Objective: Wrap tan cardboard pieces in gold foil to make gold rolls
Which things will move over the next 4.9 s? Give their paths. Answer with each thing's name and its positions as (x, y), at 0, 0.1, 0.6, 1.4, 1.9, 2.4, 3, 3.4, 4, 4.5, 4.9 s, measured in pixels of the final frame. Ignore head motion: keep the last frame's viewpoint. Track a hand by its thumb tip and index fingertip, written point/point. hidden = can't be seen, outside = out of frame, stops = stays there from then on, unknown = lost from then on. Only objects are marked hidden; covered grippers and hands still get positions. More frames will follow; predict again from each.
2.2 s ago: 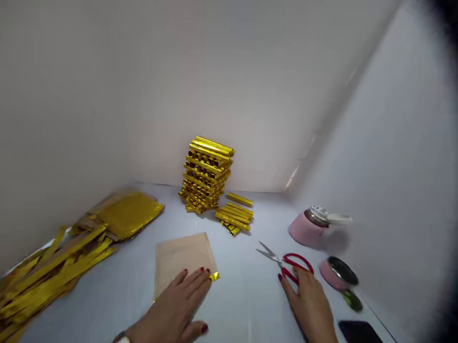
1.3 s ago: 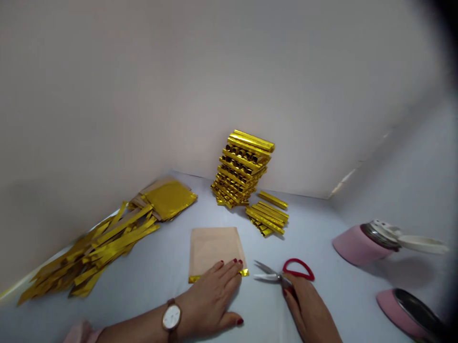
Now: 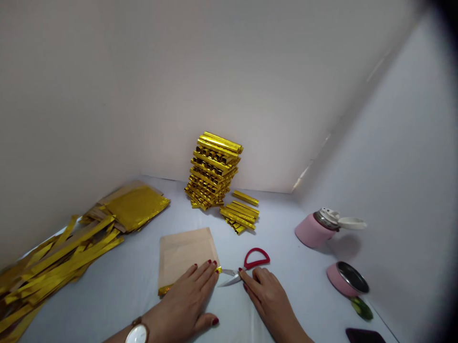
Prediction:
red-handled scissors: (243, 273) (243, 273) (242, 271) (239, 271) (239, 274) (237, 272) (234, 274) (231, 272) (232, 275) (232, 275) (227, 271)
right hand: (248, 281)/(239, 271) (248, 281)/(239, 271) (248, 279)/(237, 268) (245, 283)/(233, 269) (246, 286)/(233, 272) (244, 284)/(232, 272) (242, 287)/(229, 273) (237, 285)/(226, 272) (238, 290)/(226, 277) (239, 288)/(226, 276) (234, 288)/(221, 274)

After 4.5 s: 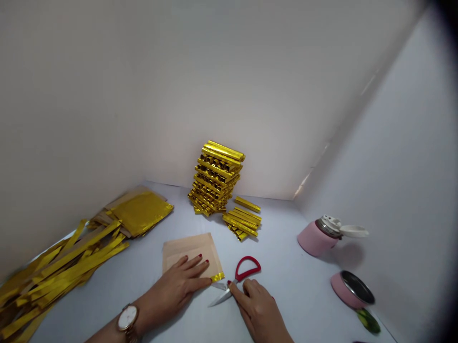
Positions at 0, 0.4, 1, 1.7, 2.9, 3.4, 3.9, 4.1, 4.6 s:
red-handled scissors: (235, 283) (230, 279) (228, 279) (230, 286) (226, 285) (221, 281) (223, 287) (222, 286) (218, 284)
left hand: (195, 285)/(216, 281) (203, 295)/(218, 278) (193, 284)/(214, 280) (187, 287)/(214, 280) (191, 288)/(212, 286) (186, 290)/(212, 282) stops
right hand: (242, 297)/(229, 284) (238, 296)/(224, 282) (236, 296)/(223, 282) (237, 300)/(224, 286) (233, 300)/(220, 288) (230, 300)/(216, 284) (230, 301)/(217, 290) (229, 300)/(216, 289) (226, 300)/(211, 287)

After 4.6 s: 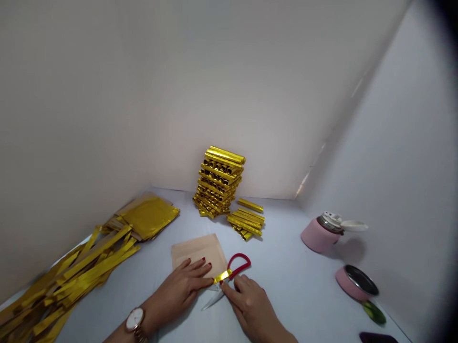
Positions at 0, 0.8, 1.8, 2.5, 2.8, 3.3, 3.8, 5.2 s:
red-handled scissors: (226, 282) (241, 281) (220, 288) (227, 285) (227, 285) (226, 288) (226, 282) (228, 285)
stack of gold foil sheets: (150, 216) (150, 216) (150, 216) (150, 216) (150, 216) (150, 216) (150, 216) (143, 210)
left hand: (195, 286)/(221, 278) (197, 284)/(213, 278) (194, 288)/(213, 287) (195, 294)/(216, 286) (194, 290)/(215, 289) (196, 290)/(213, 287) (195, 288)/(213, 286) (153, 218)/(153, 212)
right hand: (234, 297)/(220, 284) (248, 295)/(234, 281) (228, 304)/(213, 289) (235, 301)/(222, 288) (234, 301)/(221, 288) (234, 300)/(222, 288) (231, 295)/(222, 286) (237, 293)/(223, 287)

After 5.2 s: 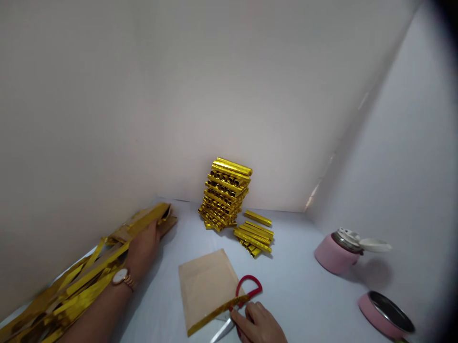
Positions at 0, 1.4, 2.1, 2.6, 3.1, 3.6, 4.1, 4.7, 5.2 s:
red-handled scissors: (235, 311) (235, 308) (235, 311) (238, 313) (232, 313) (229, 314) (228, 318) (226, 320) (222, 323)
stack of gold foil sheets: (149, 222) (155, 230) stops
left hand: (158, 230)/(159, 224) outside/(231, 312) (209, 317)/(229, 314) (208, 318)/(228, 315) (208, 316)/(228, 314) (209, 318)/(230, 311) (212, 318)/(229, 314) (212, 319)/(229, 315) (212, 320)/(227, 319)
right hand: (246, 320)/(230, 312) (243, 323)/(229, 311) (242, 330)/(228, 316) (244, 334)/(230, 319) (240, 332)/(226, 319) (236, 335)/(222, 319) (236, 339)/(221, 325) outside/(218, 327) outside/(216, 331)

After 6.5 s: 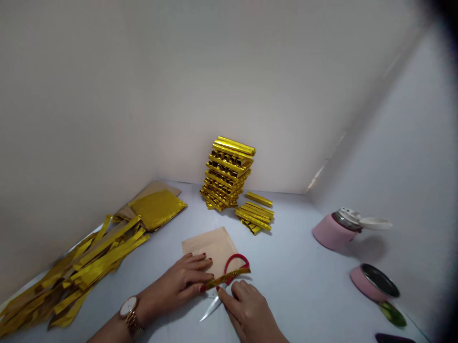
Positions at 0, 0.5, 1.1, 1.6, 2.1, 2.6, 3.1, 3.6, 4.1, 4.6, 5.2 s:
red-handled scissors: (223, 286) (223, 286) (219, 285) (303, 273) (313, 284) stops
tan sheet with gold foil backing: (210, 255) (211, 256) (211, 256) (211, 255) (210, 256) (212, 260) (211, 257) (215, 273) stops
left hand: (207, 288)/(218, 280) (201, 287)/(218, 285) (202, 288)/(219, 285) (202, 286)/(219, 279) (200, 282)/(219, 278) (172, 256)/(183, 248) (210, 288)/(213, 263) (210, 304)/(212, 300) (198, 289)/(202, 296) (196, 290)/(199, 294) (195, 289)/(199, 283)
right hand: (230, 301)/(218, 290) (230, 304)/(217, 290) (228, 306)/(215, 293) (304, 282)/(296, 269) (241, 256)/(242, 267) (243, 260)/(241, 266) (241, 263)/(236, 262) (237, 300)/(228, 301) (241, 286)/(242, 297) (240, 284)/(243, 293) (240, 281)/(244, 293)

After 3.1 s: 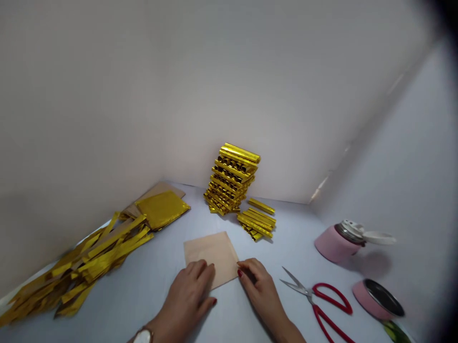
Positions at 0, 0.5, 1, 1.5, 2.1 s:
tan sheet with gold foil backing: (212, 260) (216, 277) stops
left hand: (210, 292)/(214, 267) (209, 307)/(211, 304) (198, 292)/(202, 299) (196, 292)/(199, 296) (195, 291)/(199, 286)
right hand: (241, 269)/(236, 268) (236, 305)/(227, 306) (241, 292)/(241, 304) (240, 290)/(242, 300) (240, 288)/(244, 300)

